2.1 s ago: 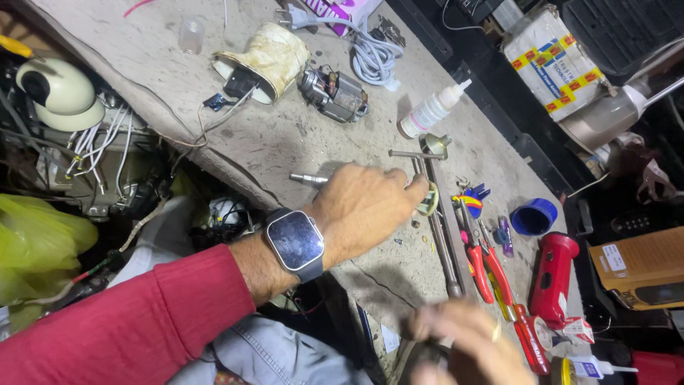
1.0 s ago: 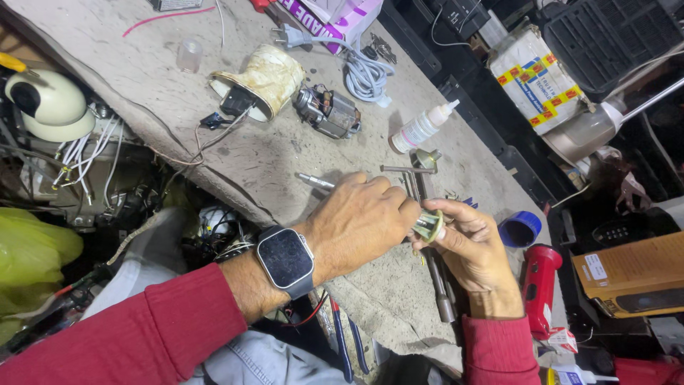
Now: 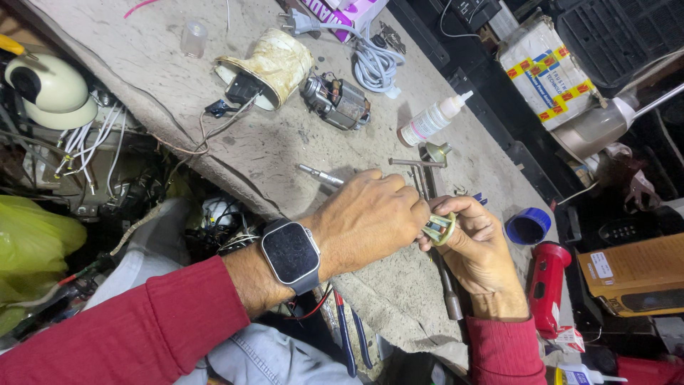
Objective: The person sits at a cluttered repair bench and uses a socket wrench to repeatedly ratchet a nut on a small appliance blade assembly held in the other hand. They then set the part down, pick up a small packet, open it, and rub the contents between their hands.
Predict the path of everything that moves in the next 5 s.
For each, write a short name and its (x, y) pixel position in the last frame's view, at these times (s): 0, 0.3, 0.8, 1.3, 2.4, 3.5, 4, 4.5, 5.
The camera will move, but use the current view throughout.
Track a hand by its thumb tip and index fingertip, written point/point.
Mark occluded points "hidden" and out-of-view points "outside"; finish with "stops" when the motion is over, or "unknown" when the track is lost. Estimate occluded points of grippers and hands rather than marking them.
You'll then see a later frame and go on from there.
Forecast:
metal blender shaft with pale green blade guard: (381, 201) (377, 204) (422, 215) (441, 199) (438, 201) (432, 207) (430, 205) (429, 197) (425, 196)
left hand: (406, 227)/(406, 216) (405, 229)/(404, 213) (402, 226)/(402, 210) (383, 193)/(376, 193) (390, 179)/(368, 200) (362, 197)/(367, 200) (379, 198)/(368, 199) (372, 178)/(350, 196) (375, 189)/(368, 192)
right hand: (446, 228)/(442, 210) (442, 224)/(431, 203) (457, 224)/(449, 201) (497, 209)/(487, 193) (474, 225)/(487, 193) (510, 193)/(481, 215) (503, 187)/(468, 213) (485, 218)/(481, 188) (493, 204)/(466, 190)

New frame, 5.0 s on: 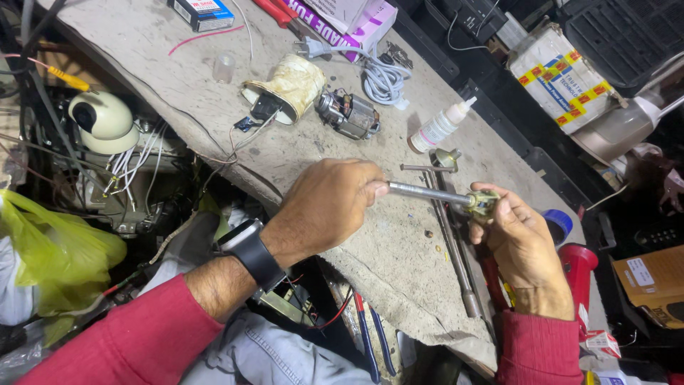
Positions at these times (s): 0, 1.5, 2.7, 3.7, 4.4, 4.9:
metal blender shaft with pale green blade guard: (435, 195) (436, 200) (434, 207) (442, 202) (440, 203) (438, 214)
left hand: (386, 187)/(380, 191) (389, 171)/(364, 208) (380, 176)/(360, 201) (383, 173)/(359, 202) (382, 172)/(364, 192) (387, 193)/(365, 205)
right hand: (503, 199)/(477, 189) (509, 205)/(481, 201) (503, 194)/(469, 200) (510, 219)/(492, 194) (501, 230)/(503, 199) (513, 198)/(476, 229)

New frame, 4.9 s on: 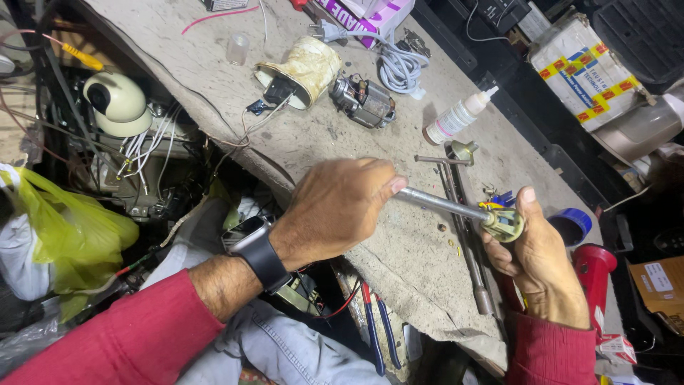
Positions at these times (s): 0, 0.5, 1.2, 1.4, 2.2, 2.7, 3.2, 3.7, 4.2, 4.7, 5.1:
metal blender shaft with pale green blade guard: (453, 207) (455, 197) (458, 198) (458, 196) (451, 203) (455, 201) (455, 195) (451, 193) (447, 199) (442, 208) (448, 210)
left hand: (402, 183)/(378, 195) (402, 164)/(378, 193) (405, 157)/(379, 192) (401, 159)/(378, 187) (403, 173)/(380, 185) (395, 181)/(381, 182) (395, 157)/(374, 185) (396, 160)/(362, 188) (383, 186)/(377, 188) (373, 201)/(374, 200) (366, 196)/(372, 188)
right hand: (532, 194)/(490, 225) (519, 215)/(501, 194) (489, 234)/(520, 205) (489, 232)/(520, 201) (526, 191)/(488, 207) (528, 192)/(500, 205) (498, 230)/(524, 203) (494, 223)/(511, 191) (491, 229)/(506, 194) (490, 240)/(505, 203) (518, 233)/(505, 203)

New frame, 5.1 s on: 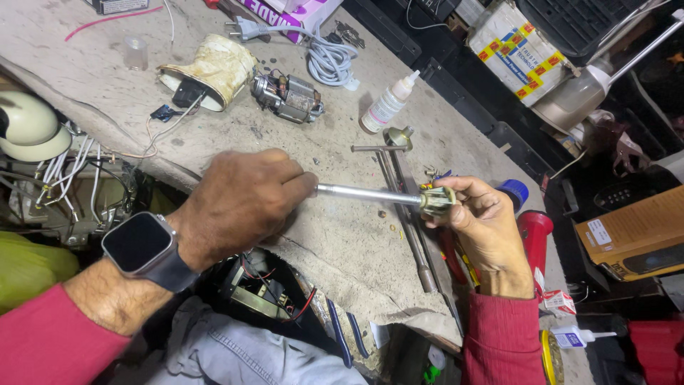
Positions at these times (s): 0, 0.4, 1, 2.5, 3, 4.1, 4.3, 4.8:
metal blender shaft with pale green blade guard: (383, 197) (386, 185) (379, 184) (375, 181) (374, 184) (372, 184) stops
left hand: (299, 192)/(305, 184) (312, 174)/(303, 176) (315, 150)/(289, 181) (314, 146)/(281, 180) (315, 157)/(292, 180) (311, 161)/(290, 179) (314, 164)/(296, 177) (313, 159)/(285, 190)
right hand: (450, 211)/(439, 183) (430, 214)/(441, 179) (420, 225)/(437, 188) (429, 213)/(438, 178) (437, 196)/(418, 186) (440, 191)/(413, 198) (436, 189)/(410, 192) (425, 194)/(405, 188)

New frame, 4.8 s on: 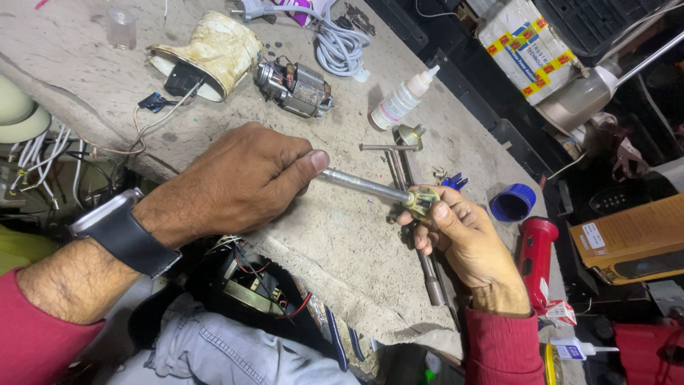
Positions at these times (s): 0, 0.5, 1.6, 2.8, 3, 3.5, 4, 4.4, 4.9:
metal blender shaft with pale green blade guard: (377, 189) (378, 188) (380, 177) (380, 186) (385, 188) (388, 187) (374, 181) (374, 174) (371, 179)
left hand: (322, 160)/(288, 191) (321, 153)/(288, 183) (321, 139)/(281, 166) (319, 144)/(281, 171) (323, 152)/(293, 165) (316, 161)/(307, 161) (311, 135)/(273, 164) (308, 122)/(269, 161) (311, 126)/(277, 163)
right hand: (437, 200)/(414, 191) (448, 194)/(416, 197) (418, 216)/(438, 174) (462, 191)/(418, 221) (472, 182)/(428, 227) (466, 176)/(434, 219) (440, 197)/(416, 201) (413, 222)/(442, 181) (432, 204)/(415, 188)

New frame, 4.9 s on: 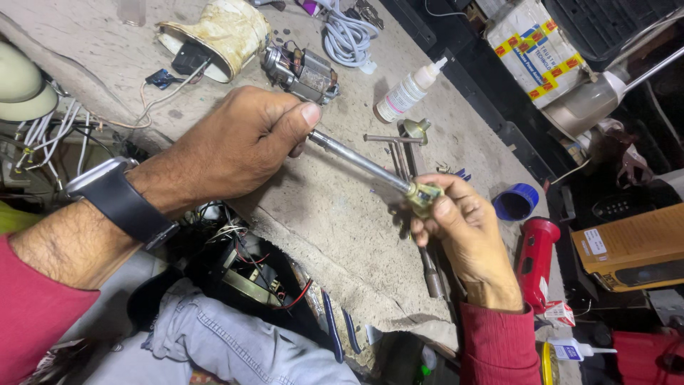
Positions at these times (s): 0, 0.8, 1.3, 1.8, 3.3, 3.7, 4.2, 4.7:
metal blender shaft with pale green blade guard: (374, 169) (379, 165) (384, 163) (387, 165) (387, 164) (390, 169) (385, 167) (397, 175)
left hand: (316, 112)/(282, 149) (316, 108)/(290, 153) (326, 103)/(289, 155) (326, 119)/(294, 145) (322, 115)/(286, 156) (331, 113)/(295, 160) (329, 123)/(289, 157) (305, 167)/(304, 167)
right hand: (435, 198)/(418, 182) (430, 212)/(450, 170) (422, 220)/(458, 187) (447, 210)/(459, 174) (436, 207)/(466, 173) (425, 217)/(461, 186) (427, 215)/(458, 179) (445, 205)/(473, 169)

